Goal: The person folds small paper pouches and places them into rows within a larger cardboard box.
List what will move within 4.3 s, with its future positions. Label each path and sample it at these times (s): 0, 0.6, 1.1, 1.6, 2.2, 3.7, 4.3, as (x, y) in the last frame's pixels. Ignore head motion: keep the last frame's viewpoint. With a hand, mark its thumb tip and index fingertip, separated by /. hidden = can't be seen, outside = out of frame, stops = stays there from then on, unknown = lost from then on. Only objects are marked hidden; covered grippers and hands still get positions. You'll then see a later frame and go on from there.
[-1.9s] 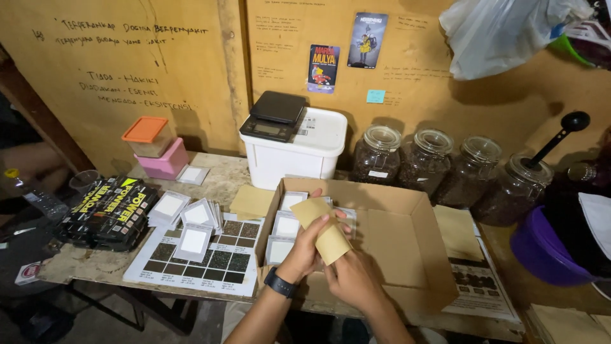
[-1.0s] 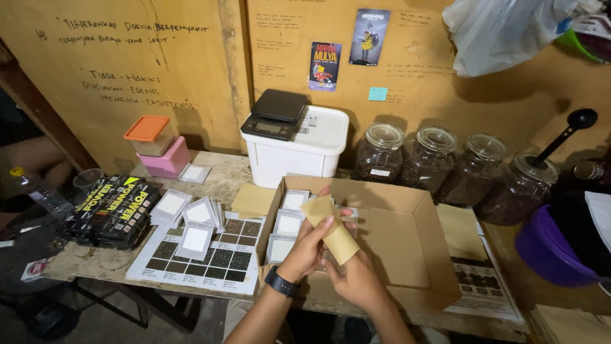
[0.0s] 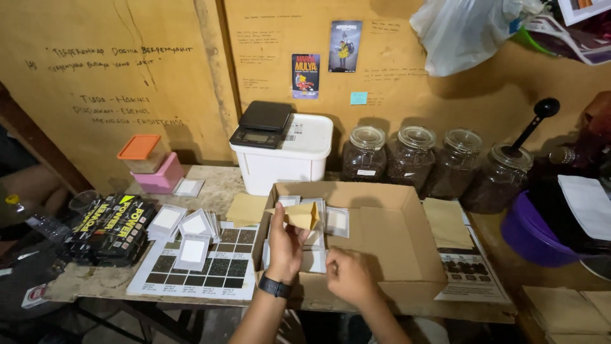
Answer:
white filter sachet: (336, 222) (336, 222) (336, 222) (336, 222) (333, 222) (350, 197) (322, 217)
left hand: (279, 204)/(293, 203) (278, 201)/(290, 197) (277, 204)/(296, 205) (270, 209)/(287, 207) (272, 208)/(288, 205) (271, 207)/(288, 204) (269, 207)/(278, 205)
right hand: (336, 266)/(330, 269) (335, 268)/(331, 268) (336, 272)/(330, 271) (339, 220)/(339, 210) (333, 234)/(328, 208) (353, 198)/(359, 194) (326, 222)/(326, 216)

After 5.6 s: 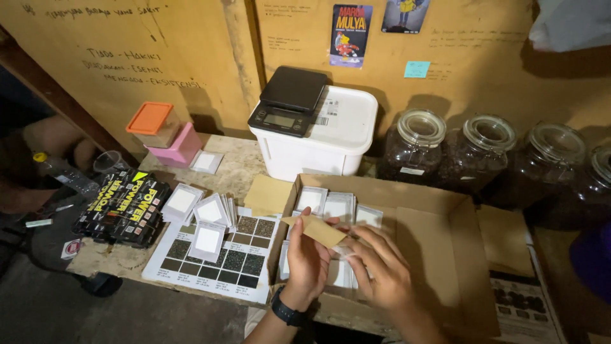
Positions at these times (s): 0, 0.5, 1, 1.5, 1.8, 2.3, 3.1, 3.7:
brown paper pouch: (319, 230) (328, 238) (347, 247) (385, 256) (365, 241) (365, 252) (367, 276) (371, 261)
left hand: (299, 220)/(313, 210) (311, 224)/(328, 213) (330, 235)/(347, 222) (381, 286)/(380, 251) (378, 272)/(378, 268) (372, 263)/(376, 258) (368, 255)/(368, 274) (363, 247)/(364, 265)
right hand: (350, 255)/(348, 239) (337, 269)/(341, 242) (367, 263)/(357, 242) (401, 259)/(433, 239) (380, 263)/(382, 272) (378, 264)/(373, 266) (377, 264)/(376, 286) (378, 262)/(371, 274)

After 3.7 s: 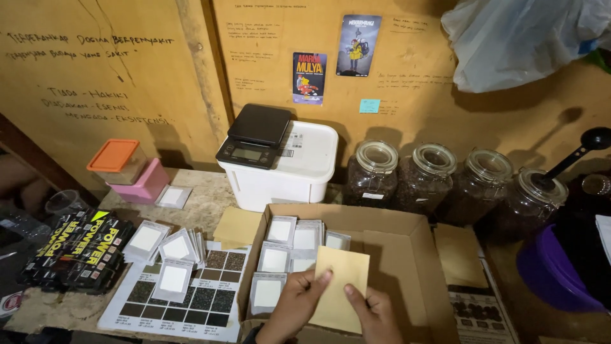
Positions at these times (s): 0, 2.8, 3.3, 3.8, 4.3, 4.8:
brown paper pouch: (340, 289) outside outside outside outside hidden
brown paper pouch: (460, 255) (460, 255) (460, 255) (460, 255) (461, 256) (502, 285)
right hand: (348, 289)/(342, 302) outside outside (486, 305)/(483, 282) (473, 292)/(466, 278) (536, 310)/(522, 339)

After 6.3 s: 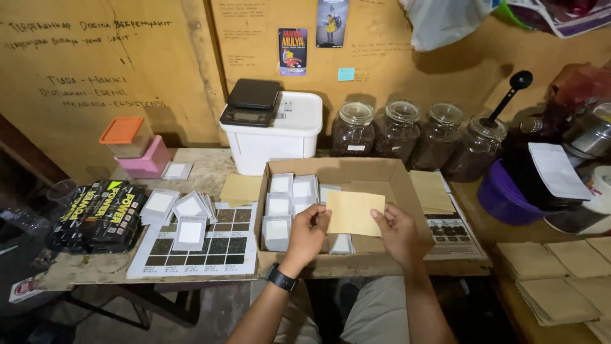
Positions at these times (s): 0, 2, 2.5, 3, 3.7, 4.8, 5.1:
brown paper pouch: (355, 213) (323, 214) (321, 216) (325, 209) (327, 194) (318, 187) (317, 187)
right hand: (374, 212)/(371, 209) (339, 200)/(337, 199) (338, 201)/(336, 200) (346, 196)/(343, 194) (352, 184)/(359, 178) (338, 199)/(330, 189) (335, 201)/(330, 189)

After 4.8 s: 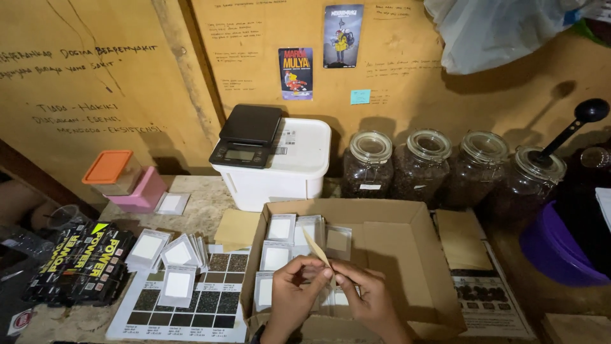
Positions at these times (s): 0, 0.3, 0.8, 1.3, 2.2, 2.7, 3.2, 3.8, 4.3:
brown paper pouch: (316, 248) (314, 249) (311, 249) (303, 257) (331, 253) (326, 270) (321, 278) (328, 281) (337, 281)
left hand: (330, 273)/(325, 266) (332, 274)/(325, 266) (328, 270)/(328, 268) (324, 275)/(326, 280) (328, 269)/(327, 263) (307, 255)/(306, 231) (296, 260)/(305, 236) (312, 269)/(312, 238) (328, 276)/(320, 233)
right hand: (336, 278)/(327, 261) (333, 279)/(327, 260) (334, 279)/(328, 260) (337, 274)/(332, 264) (353, 282)/(352, 275) (347, 294)/(350, 286) (338, 309)/(332, 295) (337, 317)/(338, 290) (335, 313)/(340, 295)

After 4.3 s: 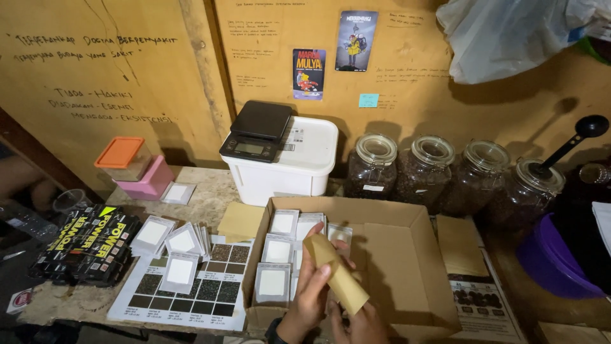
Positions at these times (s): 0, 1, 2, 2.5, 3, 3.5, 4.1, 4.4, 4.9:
brown paper pouch: (336, 273) (286, 252) (277, 255) (280, 255) (281, 255) (282, 257) (281, 254) (280, 253) (274, 252)
white filter sachet: (340, 238) (340, 238) (340, 238) (340, 238) (342, 239) (342, 239) (343, 225) (330, 244) (302, 268)
left hand: (329, 264)/(323, 225) (273, 240)/(276, 229) (260, 242)/(265, 233) (262, 243)/(268, 237) (263, 243)/(265, 236) (263, 242)/(273, 239) (260, 242)/(268, 237) (257, 243)/(265, 236) (251, 245)/(262, 237)
right hand: (332, 305)/(337, 289) (361, 288)/(355, 268) (338, 263)/(334, 247) (338, 253)/(331, 229) (347, 243)/(345, 220) (335, 247)/(354, 229) (348, 227)/(351, 226) (338, 250)/(337, 245) (314, 274)/(313, 273)

